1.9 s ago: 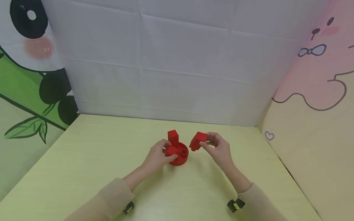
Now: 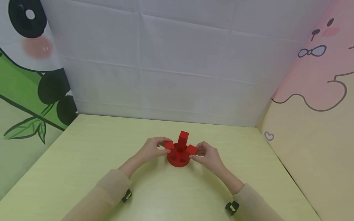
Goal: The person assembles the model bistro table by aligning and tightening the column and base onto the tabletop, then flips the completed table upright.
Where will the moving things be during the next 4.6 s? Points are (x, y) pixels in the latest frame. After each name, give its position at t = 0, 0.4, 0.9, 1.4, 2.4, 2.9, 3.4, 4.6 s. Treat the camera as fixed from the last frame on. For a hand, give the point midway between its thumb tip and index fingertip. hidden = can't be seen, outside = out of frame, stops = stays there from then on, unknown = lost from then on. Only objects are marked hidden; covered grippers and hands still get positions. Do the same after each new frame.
right hand: (188, 153) (185, 150) (182, 153) (178, 152) (181, 152) (179, 149) (179, 148) (183, 149)

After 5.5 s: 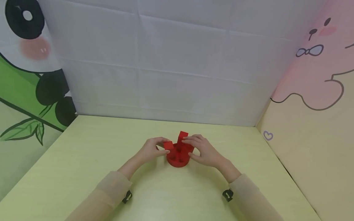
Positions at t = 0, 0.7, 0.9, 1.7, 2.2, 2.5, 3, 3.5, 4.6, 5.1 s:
red block-shaped table leg: (188, 149) (189, 151) (189, 151) (189, 152) (189, 153) (189, 153) (189, 153) (188, 147) (188, 139) (189, 138)
left hand: (166, 146) (166, 146) (165, 146) (165, 146) (166, 147) (165, 146) (165, 147) (166, 140) (165, 133) (163, 139)

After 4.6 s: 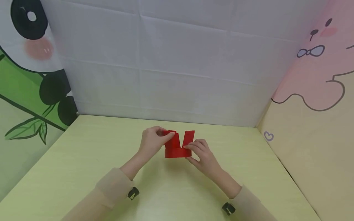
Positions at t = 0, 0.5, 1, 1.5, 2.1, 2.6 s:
red round model tabletop with two attached legs: (178, 152) (179, 152) (179, 152) (176, 150) (176, 145) (175, 145)
red block-shaped table leg: (189, 139) (190, 138) hidden hidden (185, 159) (184, 160)
left hand: (166, 133) (164, 139) (168, 156) (165, 151) (165, 144) (165, 143)
right hand: (180, 153) (185, 147) (185, 146) (181, 146) (180, 144) (179, 144)

